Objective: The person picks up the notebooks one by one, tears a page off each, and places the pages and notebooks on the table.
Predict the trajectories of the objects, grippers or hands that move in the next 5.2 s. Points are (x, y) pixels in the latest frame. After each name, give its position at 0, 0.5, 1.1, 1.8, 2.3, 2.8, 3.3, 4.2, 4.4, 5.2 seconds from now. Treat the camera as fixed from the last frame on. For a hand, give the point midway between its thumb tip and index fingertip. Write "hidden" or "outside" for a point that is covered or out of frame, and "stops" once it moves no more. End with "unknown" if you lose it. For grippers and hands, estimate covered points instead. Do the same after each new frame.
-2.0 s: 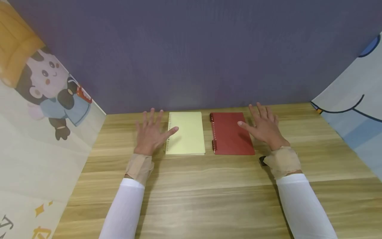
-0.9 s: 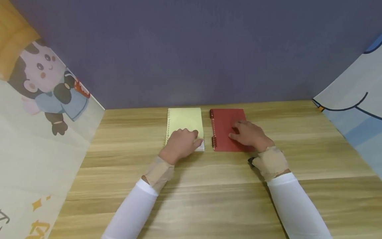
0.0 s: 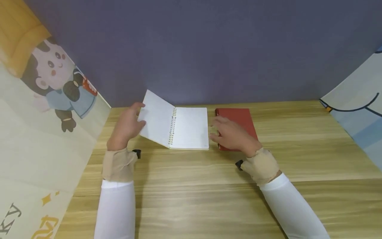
yellow spiral notebook: (175, 126) (172, 128) (173, 128) (173, 128) (172, 128) (172, 129) (172, 133) stops
white lined page: (191, 128) (191, 128) (191, 128) (191, 127) (190, 126) (189, 126) (190, 130) (187, 133) stops
left hand: (143, 113) (142, 129) (173, 127) (174, 127) (171, 126) stops
right hand: (212, 131) (197, 144) (198, 144) (198, 142) (203, 134) (204, 124) (205, 127) (200, 142) stops

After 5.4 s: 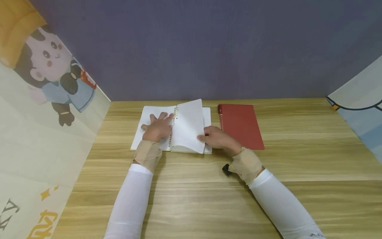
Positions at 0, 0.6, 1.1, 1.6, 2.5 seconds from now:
white lined page: (189, 127) (189, 129) (192, 129) (192, 129) (197, 132)
right hand: (204, 139) (202, 144) (207, 142) (213, 138) (209, 138)

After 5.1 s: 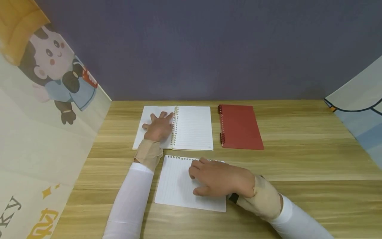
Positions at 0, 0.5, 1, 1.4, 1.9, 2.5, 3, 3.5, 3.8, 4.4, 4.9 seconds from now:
yellow spiral notebook: (175, 127) (175, 127) (176, 127) (177, 126) (177, 126) (176, 125) (188, 125) (195, 123) stops
left hand: (173, 118) (173, 119) (175, 124) (177, 136) (177, 141) (167, 134) (165, 109) (191, 137) (193, 140) (190, 141) (190, 141)
right hand: (196, 188) (205, 149) (206, 146) (207, 145) unknown

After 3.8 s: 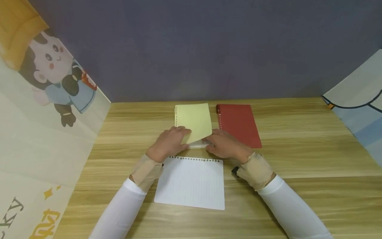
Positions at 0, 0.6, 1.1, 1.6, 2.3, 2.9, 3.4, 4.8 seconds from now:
left hand: (191, 139) (188, 141) (188, 141) (189, 141) (224, 142) (228, 143) (226, 145) (226, 147)
right hand: (205, 145) (217, 143) (227, 131) (231, 130) (233, 130) (231, 129) (234, 129) (249, 120)

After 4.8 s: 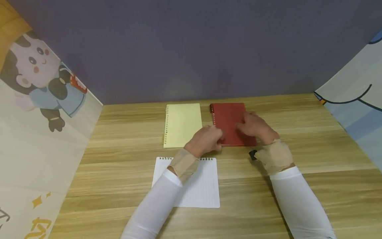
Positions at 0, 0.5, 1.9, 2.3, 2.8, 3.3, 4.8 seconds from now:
red spiral notebook: (232, 124) (232, 122) (214, 124) (210, 124) (210, 127) stops
left hand: (220, 146) (220, 144) (193, 108) (184, 116) (180, 123) (206, 122) (222, 130)
right hand: (242, 119) (248, 109) (209, 127) (216, 132) (217, 135) (217, 134) (214, 109)

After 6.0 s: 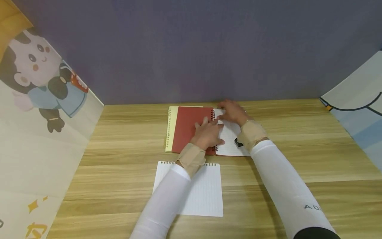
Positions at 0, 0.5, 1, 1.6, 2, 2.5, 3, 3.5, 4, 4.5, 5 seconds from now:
left hand: (227, 135) (226, 134) (226, 134) (218, 123) (216, 124) (215, 123) (214, 123) stops
right hand: (220, 113) (233, 114) (244, 122) (246, 127) (246, 129) (245, 130) (243, 133) (242, 135) (242, 136) (245, 137) (244, 133)

